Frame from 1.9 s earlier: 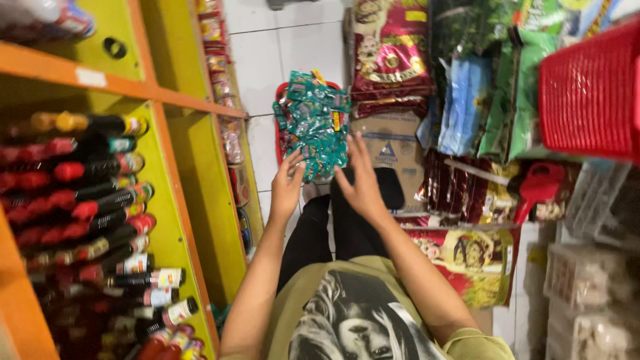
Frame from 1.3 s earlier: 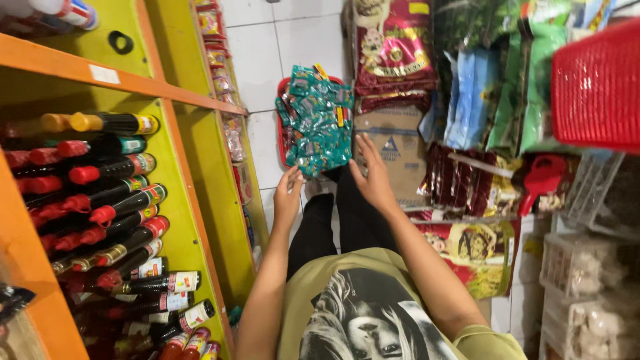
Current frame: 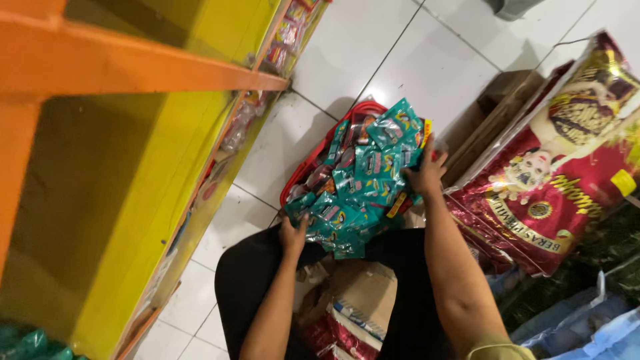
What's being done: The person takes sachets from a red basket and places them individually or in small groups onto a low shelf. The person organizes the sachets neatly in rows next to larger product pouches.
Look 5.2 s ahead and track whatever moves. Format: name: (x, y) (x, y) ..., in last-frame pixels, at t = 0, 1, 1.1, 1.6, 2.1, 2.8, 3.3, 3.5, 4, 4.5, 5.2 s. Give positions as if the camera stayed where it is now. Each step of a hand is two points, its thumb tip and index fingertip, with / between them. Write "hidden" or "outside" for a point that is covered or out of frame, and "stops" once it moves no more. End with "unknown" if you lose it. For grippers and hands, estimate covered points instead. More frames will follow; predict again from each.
red plastic basket of sachets: (357, 176) (352, 149) (353, 151) (349, 160) (353, 148) stops
strip of small teal sachets: hidden (374, 38) (374, 38) (374, 38) (374, 38) (364, 34) (369, 50) (376, 62) (418, 42) (363, 135) (363, 135)
left hand: (308, 215)/(295, 215) (299, 132)/(274, 115) (298, 137)/(276, 119) (353, 182)/(342, 161) (368, 124)/(367, 99) (367, 92)/(365, 70) (369, 84)/(367, 66) (373, 86)/(370, 67) (363, 94)/(356, 72) (380, 152)/(375, 125) (419, 173)/(435, 155)
right hand: (401, 170)/(437, 132) (419, 129)/(434, 106) (421, 135)/(431, 107) (406, 152)/(420, 120) (406, 103)/(411, 76) (367, 70)/(361, 23) (382, 70)/(370, 35) (385, 79)/(377, 46) (414, 56)/(428, 28) (425, 142)/(441, 117) (419, 188)/(430, 173)

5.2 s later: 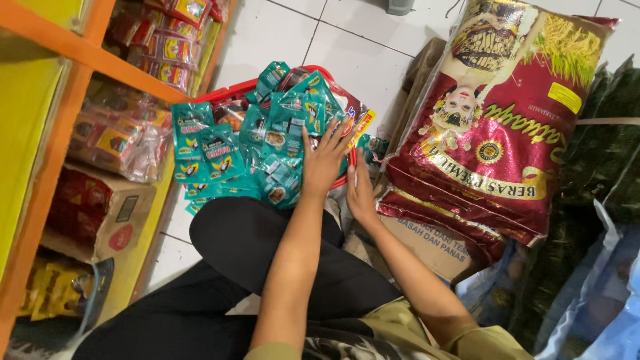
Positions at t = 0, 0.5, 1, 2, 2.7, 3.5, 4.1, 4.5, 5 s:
small teal Bango sachet: (374, 150) (374, 150) (375, 145) (363, 193) (88, 200) (51, 334) outside outside outside
left hand: (347, 151)/(354, 123) (349, 137)/(357, 112) (359, 134)/(358, 107) (328, 148)/(318, 113) (104, 244)/(33, 197) (49, 348)/(44, 330) outside outside outside
right hand: (351, 168)/(361, 150) (352, 149)/(360, 134) (348, 149)/(357, 134) (367, 216)/(372, 176) (158, 181)/(87, 141) (141, 216)/(122, 210) (283, 223)/(267, 203) (213, 253)/(197, 230) outside

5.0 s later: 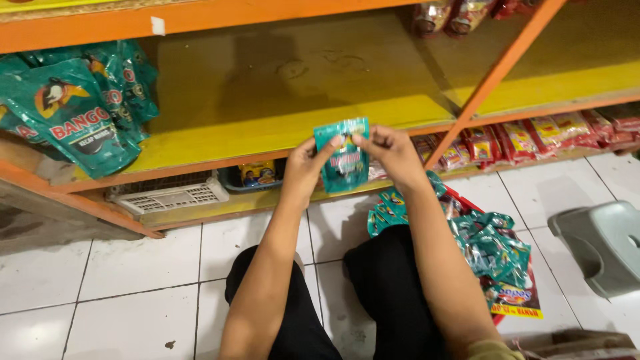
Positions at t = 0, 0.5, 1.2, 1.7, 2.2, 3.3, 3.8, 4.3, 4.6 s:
small teal Bango sachet: (343, 155) (327, 166) (295, 160) (283, 164) (245, 154) (169, 125) stops
large teal Bango pouch: (75, 118) (75, 118) (75, 118) (75, 118) (75, 118) (75, 118) (62, 128) (65, 140) (69, 129)
left hand: (337, 142)/(341, 141) (318, 147)/(319, 145) (282, 143)/(284, 144) (269, 157)/(269, 154) (226, 146)/(225, 148) (89, 200)/(52, 184) (90, 194)/(67, 183) (102, 204)/(81, 187) (102, 203)/(80, 178)
right hand: (352, 138)/(363, 146) (337, 135)/(352, 151) (304, 158)/(301, 152) (295, 160)/(295, 161) (261, 151)/(260, 158) (122, 154)/(123, 143) (84, 126)/(92, 132) (73, 163)/(80, 149) (77, 180)/(81, 149)

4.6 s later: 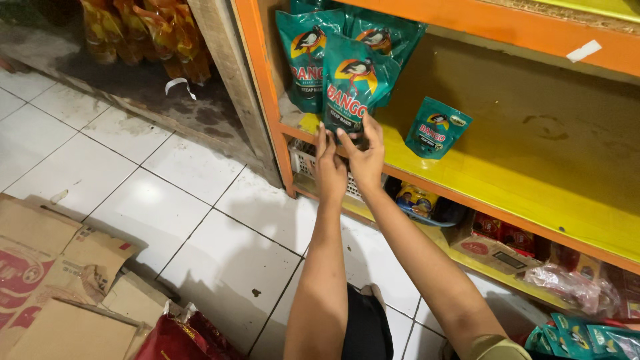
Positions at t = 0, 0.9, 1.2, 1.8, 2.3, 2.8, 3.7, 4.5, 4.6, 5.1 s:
small teal Bango sachet: (436, 128) (436, 128) (436, 128) (421, 97) (415, 88) stops
small teal Bango sachet: hidden hidden hidden hidden hidden outside outside outside outside (618, 254)
left hand: (334, 157)/(332, 129) (350, 152)/(326, 129) (391, 152)/(385, 124) (418, 162)/(411, 130) (523, 192)/(525, 150) outside outside outside outside (608, 251)/(601, 255)
right hand: (340, 133)/(359, 111) (380, 147)/(384, 143) (430, 140)/(448, 136) (416, 115)/(431, 104) (552, 217)/(546, 202) outside outside outside outside outside

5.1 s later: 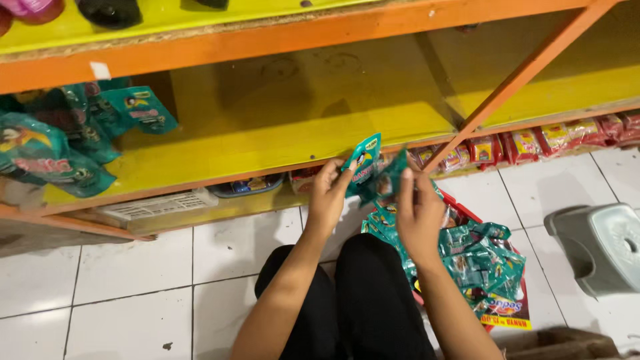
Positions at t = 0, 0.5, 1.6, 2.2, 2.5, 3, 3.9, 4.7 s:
small teal Bango sachet: (362, 163) (353, 162) (288, 183) (186, 172) (111, 173) (138, 160) (158, 158) (150, 96)
small teal Bango sachet: (388, 180) (360, 176) (292, 193) (217, 171) (163, 118) (147, 95) (121, 83) (121, 83)
left hand: (354, 165)/(355, 169) (347, 165)/(347, 164) (272, 168)/(278, 166) (158, 172)/(170, 162) (73, 176)/(95, 173) (99, 151)/(120, 153) (107, 145)/(132, 147) (119, 150)/(124, 141)
right hand: (406, 172)/(402, 161) (364, 169)/(359, 159) (292, 159)/(307, 172) (240, 162)/(243, 158) (184, 115)/(192, 113) (170, 109)/(176, 97) (167, 153)/(169, 156) (152, 119)/(170, 102)

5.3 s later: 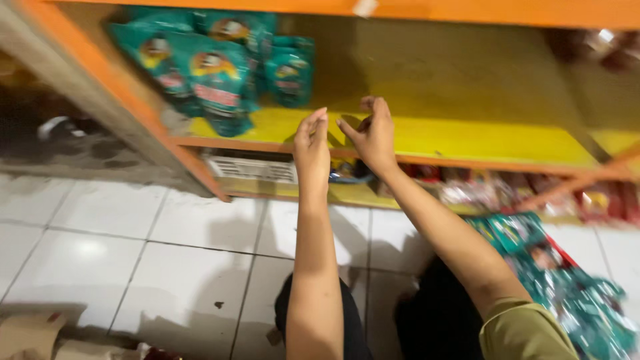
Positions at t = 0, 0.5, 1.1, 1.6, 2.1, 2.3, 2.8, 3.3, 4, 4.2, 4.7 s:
small teal Bango sachet: hidden hidden (533, 273) (553, 275) (519, 248) (516, 247) (492, 228) (473, 220) (398, 185) (396, 168) (347, 140)
small teal Bango sachet: hidden hidden hidden hidden hidden hidden (499, 284) (518, 262) (426, 199) (407, 188) (363, 152)
left hand: (322, 119)/(326, 112) (563, 273)/(570, 251) (521, 257)/(526, 245) (573, 285)/(565, 260) (532, 232)/(522, 238) (534, 237)/(526, 233) (498, 210)/(494, 213) (490, 208)/(481, 206) (419, 180)/(419, 178) (407, 167)/(403, 165) (339, 144)/(346, 164)
right hand: (340, 123)/(364, 103) (610, 300)/(624, 294) (512, 290)/(515, 275) (563, 288)/(571, 280) (511, 305)/(522, 272) (491, 300)/(499, 274) (508, 298)/(507, 280) (558, 242)/(543, 238) (430, 185)/(475, 166) (407, 180)/(420, 161) (345, 164)/(352, 146)

